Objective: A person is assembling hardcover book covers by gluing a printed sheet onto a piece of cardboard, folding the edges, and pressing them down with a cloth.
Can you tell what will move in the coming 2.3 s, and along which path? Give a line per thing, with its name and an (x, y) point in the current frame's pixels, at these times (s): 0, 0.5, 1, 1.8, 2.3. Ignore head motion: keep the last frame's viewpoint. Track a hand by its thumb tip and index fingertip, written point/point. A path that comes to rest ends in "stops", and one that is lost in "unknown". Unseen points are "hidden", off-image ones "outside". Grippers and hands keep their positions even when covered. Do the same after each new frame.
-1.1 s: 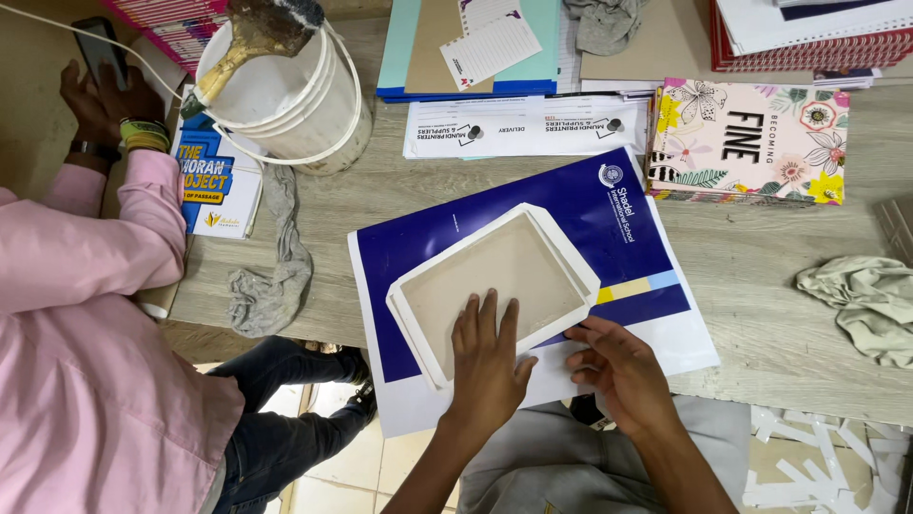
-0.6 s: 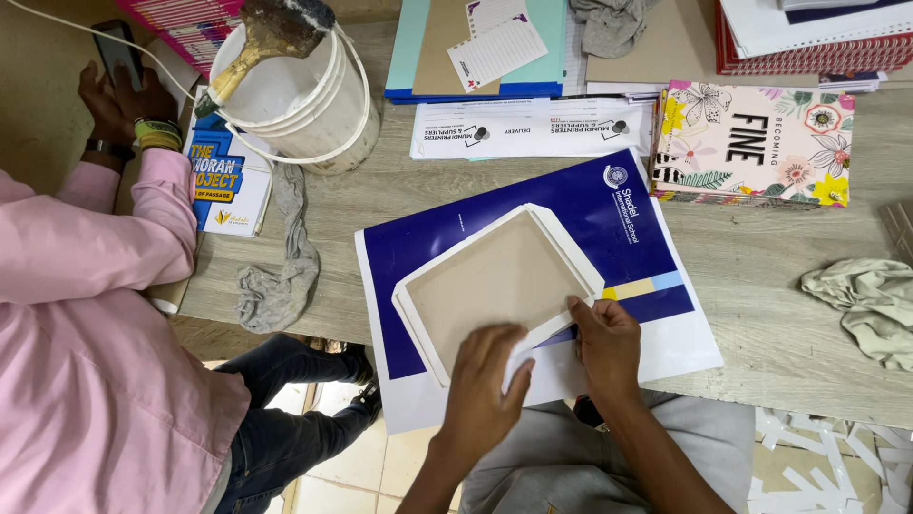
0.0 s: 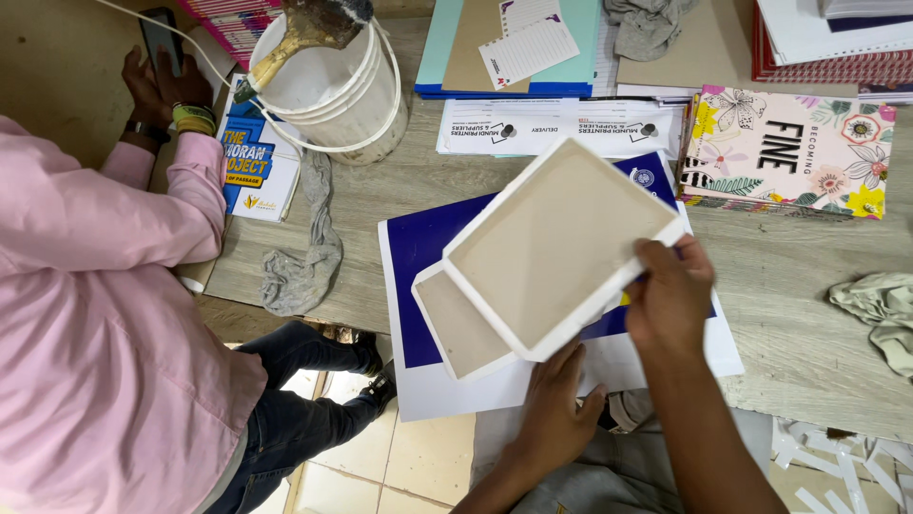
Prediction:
cardboard cover with white folded edges: (562, 247) (834, 367) (794, 391) (727, 378) (741, 336)
stack of white-edged cardboard covers: (478, 307) (479, 264) (490, 198) stops
blue and white printed sheet: (559, 293) (559, 293) (542, 280) (472, 263) (472, 263)
left hand: (602, 394)/(584, 365) (560, 346)/(537, 307) (543, 386)/(567, 370) (678, 324)/(682, 308) (705, 280)/(711, 264)
right hand: (640, 256)/(659, 246) outside (792, 327)/(775, 321) (749, 357)/(739, 326) (806, 338)/(829, 314)

